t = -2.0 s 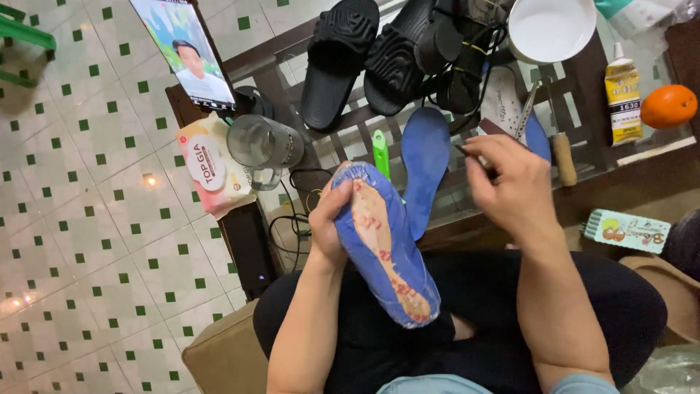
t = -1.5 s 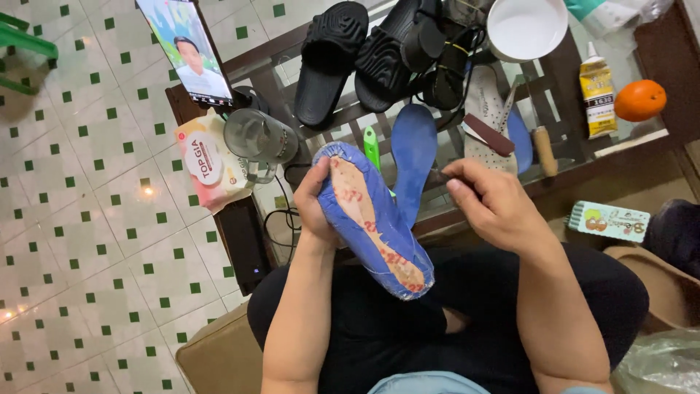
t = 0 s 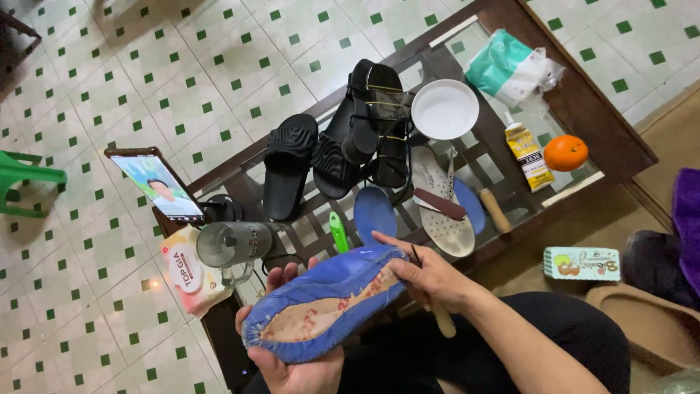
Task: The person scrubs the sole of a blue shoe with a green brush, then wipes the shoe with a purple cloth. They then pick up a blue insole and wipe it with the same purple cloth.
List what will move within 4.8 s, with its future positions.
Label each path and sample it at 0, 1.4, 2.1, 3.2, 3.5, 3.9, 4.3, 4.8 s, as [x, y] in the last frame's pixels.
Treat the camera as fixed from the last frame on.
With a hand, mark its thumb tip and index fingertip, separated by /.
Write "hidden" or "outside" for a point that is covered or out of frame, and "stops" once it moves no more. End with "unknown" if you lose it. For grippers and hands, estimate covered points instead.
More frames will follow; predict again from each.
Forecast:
blue sports shoe with red lining: [323, 303] [365, 319] [363, 320] [365, 321] [366, 321] [366, 322] stops
wooden-handled metal scraping tool: [434, 298] [395, 293] [390, 313] stops
left hand: [255, 349]/[252, 306] [335, 284]/[340, 246] [336, 284]/[337, 249] stops
right hand: [391, 264]/[374, 234] [382, 293]/[387, 291] [371, 310]/[368, 296] [369, 306]/[366, 299] [364, 305]/[364, 299] stops

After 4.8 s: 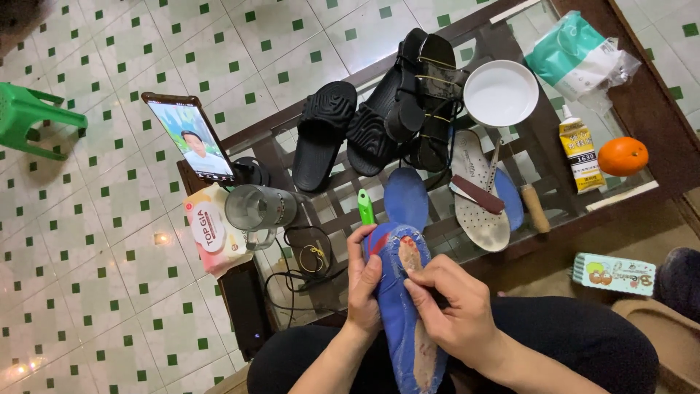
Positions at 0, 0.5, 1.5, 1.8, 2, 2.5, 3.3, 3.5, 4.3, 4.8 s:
blue sports shoe with red lining: [406, 308] [407, 308] [405, 307] [405, 307] [404, 307] [404, 303] [383, 279] [392, 283] [519, 271] [519, 283]
wooden-handled metal scraping tool: [436, 297] [438, 298] [436, 295] [436, 295] [435, 292] [443, 314] [517, 315] [514, 291] [603, 343] [622, 347]
left hand: [376, 259]/[377, 232] [376, 260]/[377, 232] [378, 261]/[373, 231] [377, 260]/[374, 232] [372, 254]/[371, 229] [373, 251]/[371, 224] [337, 257]/[313, 232] [345, 262]/[318, 234] [450, 243]/[427, 217] [462, 243]/[425, 218]
right hand: [408, 284]/[408, 281] [410, 284]/[409, 283] [406, 281]/[408, 283] [407, 280]/[407, 284] [409, 276]/[409, 282] [417, 263]/[416, 269] [512, 254]/[505, 260] [517, 291]/[509, 296] [560, 312]/[541, 285] [556, 317]/[557, 310]

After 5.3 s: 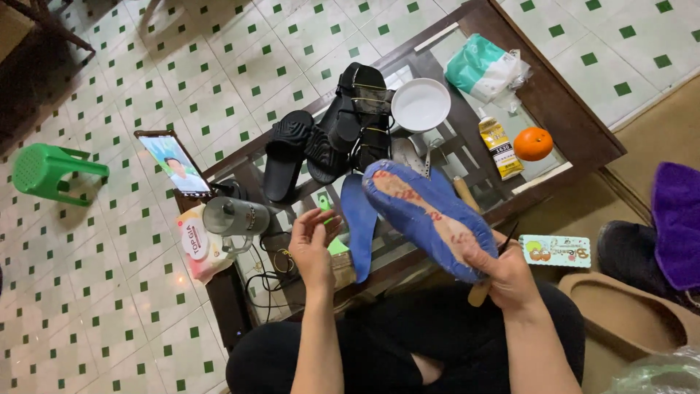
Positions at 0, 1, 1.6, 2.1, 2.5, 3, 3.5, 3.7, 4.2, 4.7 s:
blue sports shoe with red lining: [431, 220] [520, 189] [593, 130] [574, 119] [571, 114] [569, 112] [565, 114] [538, 125] stops
wooden-handled metal scraping tool: [491, 268] [514, 265] [556, 201] [584, 158] [593, 158] [591, 166] [578, 163] [542, 174] [452, 201] [366, 227]
blue insole: [359, 227] [359, 227] [304, 226] [291, 215] [300, 224] [298, 220] [292, 232] [306, 237] [326, 238] [275, 226]
left hand: [320, 224]/[320, 212] [363, 253]/[347, 248] [309, 241]/[308, 253] [312, 251]/[308, 228] [318, 251]/[319, 233] [310, 246]/[320, 232] [273, 245]/[317, 234] [276, 229]/[327, 235] [295, 222]/[342, 231] [257, 232]/[300, 229]
right hand: [445, 237]/[456, 238] [523, 217]/[519, 233] [575, 151]/[603, 145] [566, 172]/[575, 149] [586, 165]/[587, 144] [588, 182]/[582, 156] [573, 168]/[579, 155] [484, 177]/[491, 162] [361, 215]/[368, 215] [409, 179]/[405, 172]

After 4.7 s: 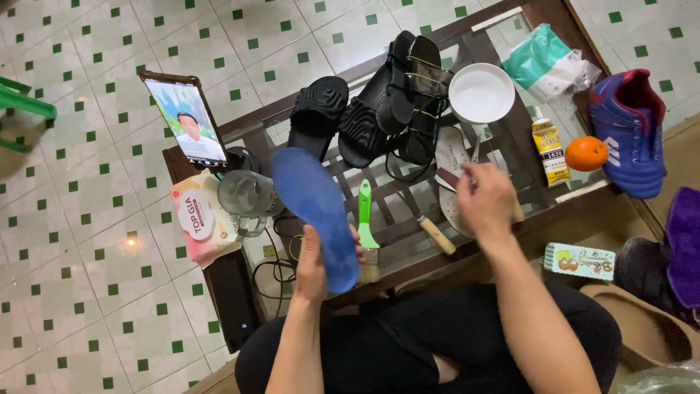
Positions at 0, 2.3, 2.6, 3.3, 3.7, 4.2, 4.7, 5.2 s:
blue insole: [322, 218] [338, 253] [357, 257] [345, 257] [352, 252] [359, 260] [358, 267] [380, 275]
purple cloth: [685, 246] hidden [419, 325] [409, 301] [408, 272] [390, 278] [408, 332] [426, 284]
left hand: [302, 224]/[351, 224] [306, 241]/[370, 261] [332, 248]/[382, 251] [324, 245]/[373, 261] [335, 249]/[366, 264] [337, 253]/[360, 278] [343, 259]/[384, 272] [407, 308]/[408, 273]

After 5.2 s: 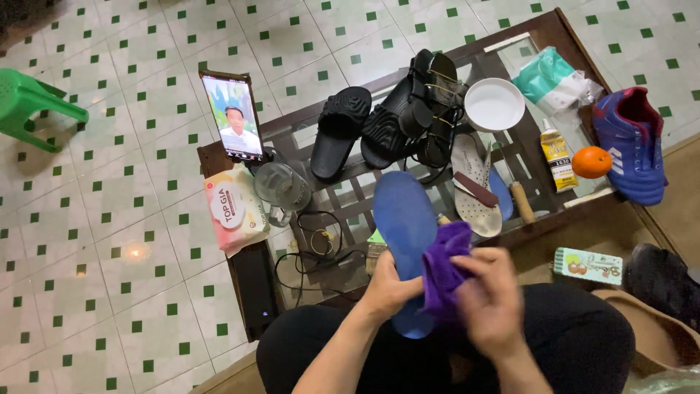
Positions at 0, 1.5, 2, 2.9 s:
blue insole: [409, 251] [374, 282] stops
purple cloth: [446, 270] [392, 294] [423, 264] [427, 301]
left hand: [437, 276]/[435, 250] [331, 226]/[371, 205] [338, 221]/[377, 196] [335, 225]/[377, 199]
right hand: [465, 286]/[463, 257] [373, 297]/[382, 297] [402, 263]/[411, 250] [401, 305]/[412, 291]

